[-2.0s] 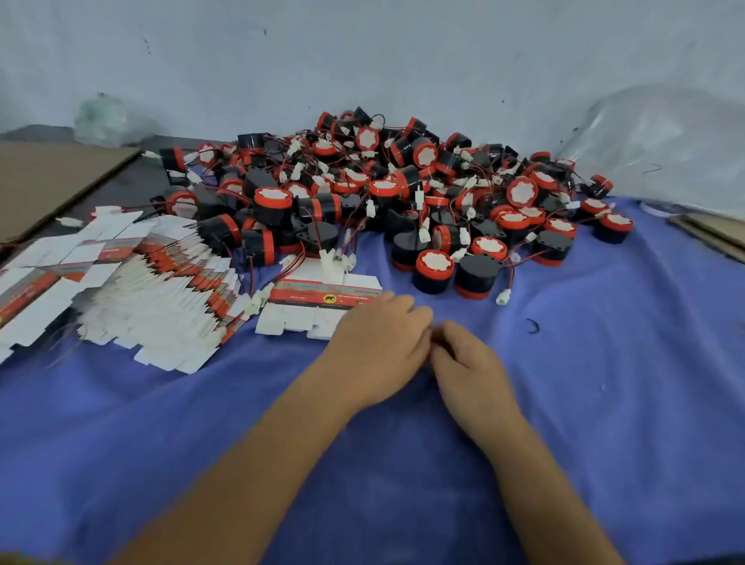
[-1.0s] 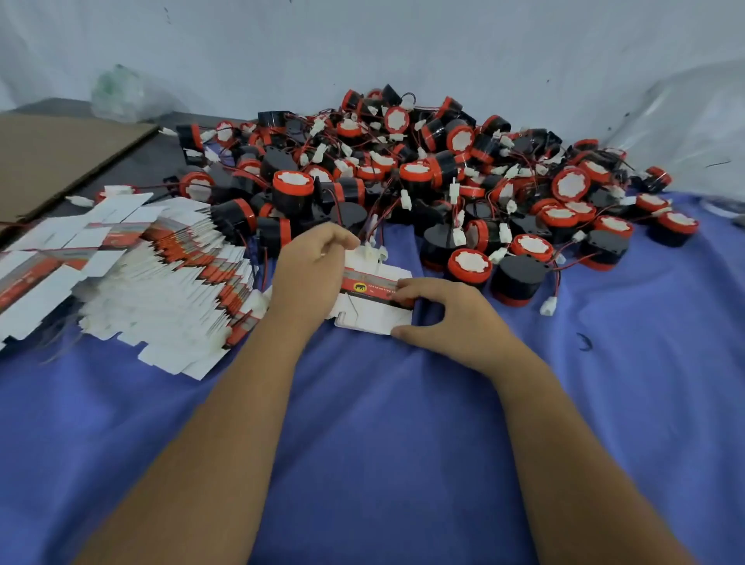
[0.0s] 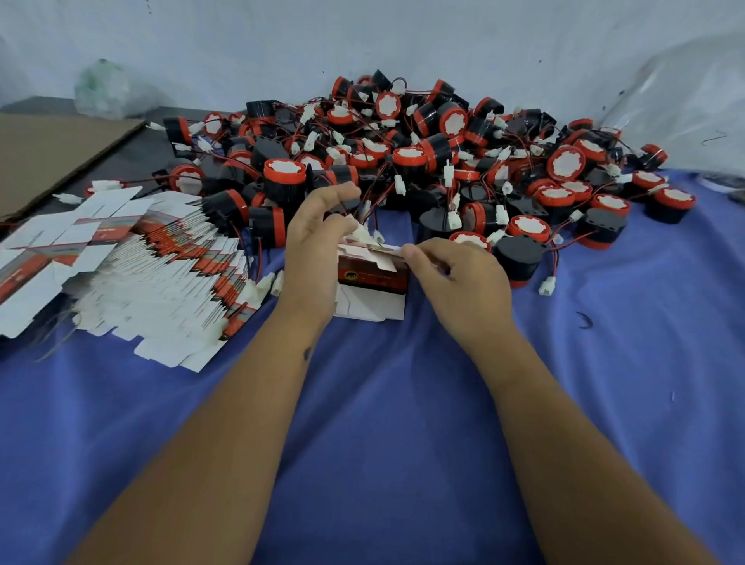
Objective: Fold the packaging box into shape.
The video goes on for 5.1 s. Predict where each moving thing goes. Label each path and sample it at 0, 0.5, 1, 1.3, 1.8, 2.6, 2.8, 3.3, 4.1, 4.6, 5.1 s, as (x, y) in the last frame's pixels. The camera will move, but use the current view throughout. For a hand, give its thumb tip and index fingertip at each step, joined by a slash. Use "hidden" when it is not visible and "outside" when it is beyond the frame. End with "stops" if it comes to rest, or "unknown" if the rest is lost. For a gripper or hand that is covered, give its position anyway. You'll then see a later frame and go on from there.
red and white packaging box: (368, 250) (388, 229) (367, 238) (407, 225) (396, 220) (395, 242) (389, 239) (383, 244) (392, 255) (416, 237) (330, 200)
left hand: (350, 224)/(364, 193) (378, 245)/(388, 181) (324, 213)/(350, 209) (347, 226)/(367, 171) (367, 195)/(382, 169) (363, 201)/(393, 188) (361, 221)/(382, 190) (345, 216)/(361, 192) (374, 239)/(384, 220) (415, 228)/(380, 170) (349, 206)/(301, 202)
right hand: (408, 245)/(408, 263) (410, 187)/(421, 215) (376, 268)/(399, 195) (439, 208)/(443, 189) (398, 215)/(423, 182) (402, 242)/(410, 209) (401, 224)/(400, 199) (403, 233)/(400, 186) (400, 244)/(404, 216) (437, 231)/(435, 201) (412, 280)/(400, 280)

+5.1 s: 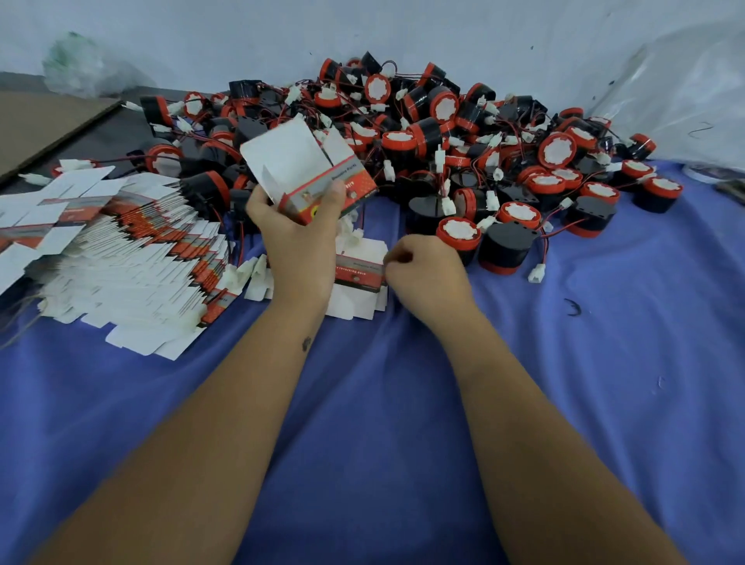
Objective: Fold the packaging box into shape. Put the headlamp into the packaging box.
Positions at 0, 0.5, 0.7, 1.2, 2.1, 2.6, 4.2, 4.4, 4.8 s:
red and white packaging box: (314, 181) (355, 198) (333, 180) (355, 168) (393, 223) (394, 229) hidden (390, 267) (389, 243)
red and black headlamp: (459, 238) (459, 238) (459, 238) (459, 238) (476, 190) (387, 214) hidden hidden (387, 247)
red and white packaging box: (347, 273) (355, 266) (343, 261) (250, 253) stops
small stack of flat box blanks: (347, 301) (356, 293) (342, 289) (249, 280) stops
left hand: (335, 188)/(285, 183) (367, 203)/(325, 188) (346, 183)/(299, 169) (357, 167)/(329, 173) (406, 252)/(369, 205) (391, 252)/(381, 202) unknown
right hand: (400, 267)/(388, 267) (385, 274)/(385, 263) (375, 275)/(377, 257) (379, 254)/(373, 241) (442, 196)/(504, 165) (391, 235)/(402, 209) (357, 214)/(350, 242) (372, 213)/(353, 225) (390, 230)/(394, 220)

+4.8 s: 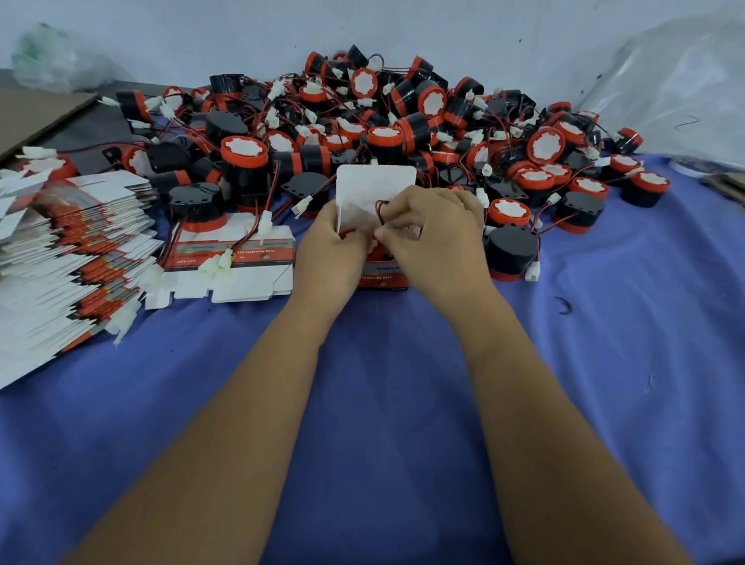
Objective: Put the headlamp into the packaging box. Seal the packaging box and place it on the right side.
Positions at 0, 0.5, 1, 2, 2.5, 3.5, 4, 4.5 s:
left hand: (365, 226)/(368, 203) (380, 204)/(367, 206) (364, 229)/(363, 199) (357, 233)/(369, 221) (361, 229)/(375, 206) (364, 235)/(373, 214) (367, 247)/(377, 207) (373, 239)/(390, 201)
right hand: (377, 230)/(381, 219) (388, 245)/(398, 259) (408, 226)/(397, 215) (418, 240)/(392, 226) (400, 237)/(400, 217) (410, 237)/(406, 224) (412, 239)/(407, 225) (408, 250)/(399, 224)

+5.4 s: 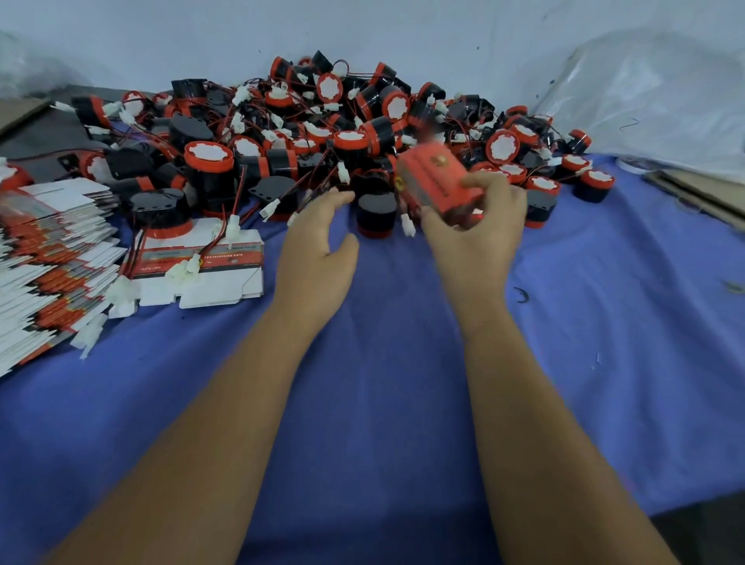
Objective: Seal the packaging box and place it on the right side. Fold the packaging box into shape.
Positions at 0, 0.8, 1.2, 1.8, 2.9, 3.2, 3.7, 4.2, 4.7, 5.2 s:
red and white packaging box: (436, 181) (547, 244) stops
red and white packaging box: (196, 262) (196, 262) (272, 252) (238, 255) (353, 150) (329, 201) (372, 200) (358, 218) (336, 204) (346, 228)
left hand: (343, 234)/(350, 190) (187, 211)/(217, 189) (223, 206)/(251, 193) (339, 231)/(356, 222) (280, 221)/(275, 173) (284, 212)/(292, 165) (345, 214)/(357, 170) (361, 211)/(346, 188) (338, 195)/(348, 180) (324, 201)/(324, 182)
right hand: (430, 212)/(460, 181) (242, 308)/(224, 267) (271, 271)/(266, 267) (354, 224)/(340, 222) (398, 207)/(389, 200) (378, 219)/(372, 219) (411, 181)/(396, 183) (367, 204)/(361, 177) (368, 198)/(382, 198) (347, 204)/(357, 197)

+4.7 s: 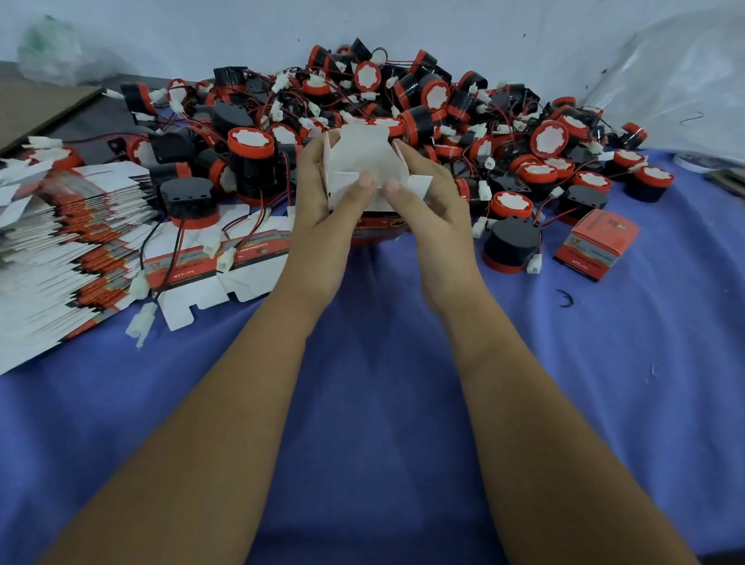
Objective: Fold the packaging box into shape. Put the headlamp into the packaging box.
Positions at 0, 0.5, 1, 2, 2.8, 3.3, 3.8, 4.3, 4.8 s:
red and white packaging box: (372, 192) (381, 218) (384, 222) (375, 229) (391, 188) (321, 171) (323, 172) (330, 178) (372, 204)
red and black headlamp: (411, 206) (411, 206) (411, 206) (411, 206) (411, 206) (411, 206) (403, 211) (411, 229) (444, 183)
left hand: (377, 182)/(385, 168) (360, 189)/(361, 169) (366, 205)/(369, 153) (357, 213)/(371, 182) (352, 176)/(347, 162) (340, 189)/(295, 188) (346, 194)/(295, 189) (353, 204)/(298, 188) (400, 231)/(347, 193)
right hand: (407, 186)/(420, 188) (384, 193)/(394, 186) (426, 177)/(387, 174) (389, 220)/(386, 189) (419, 199)/(418, 170) (421, 221)/(437, 182) (378, 225)/(401, 211) (382, 237)/(398, 216) (464, 161)/(441, 157)

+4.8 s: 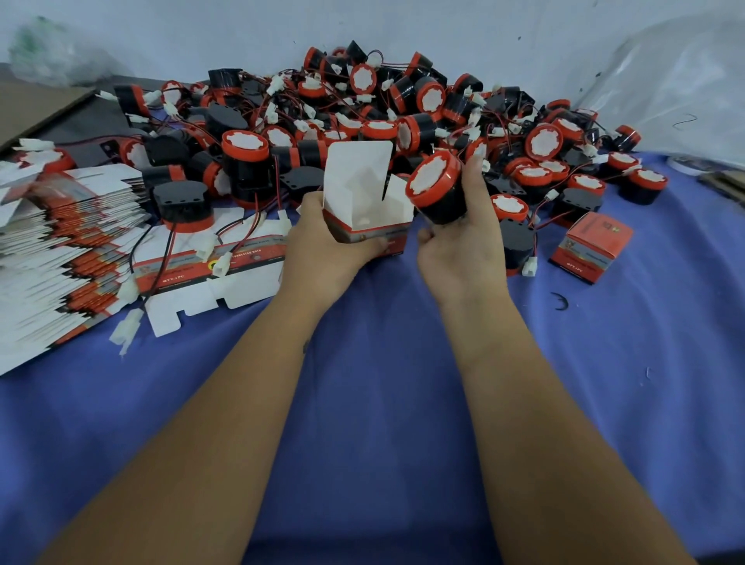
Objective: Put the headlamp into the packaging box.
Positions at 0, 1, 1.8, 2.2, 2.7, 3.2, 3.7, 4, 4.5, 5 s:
red and white packaging box: (367, 207) (373, 221) (359, 214) (379, 243) (377, 238) (377, 240) (380, 240) (379, 242) (368, 229) (368, 229)
red and black headlamp: (438, 186) (370, 221) (349, 216) (369, 237) (374, 236) (368, 235) (364, 237) (364, 239) (354, 228) (353, 226)
left hand: (395, 234)/(342, 196) (389, 266)/(360, 208) (363, 218)/(346, 185) (371, 232)/(372, 188) (375, 217)/(365, 195) (386, 226)/(366, 200) (377, 240)/(372, 201) (376, 240)/(372, 204) (366, 224)/(350, 191) (365, 215)/(361, 191)
right hand: (458, 165)/(436, 160) (398, 209)/(390, 195) (380, 231)/(356, 219) (396, 189)/(391, 189) (409, 197)/(403, 185) (400, 206)/(400, 171) (393, 201)/(395, 184) (397, 208)/(396, 183) (394, 221)/(403, 178) (385, 227)/(365, 212)

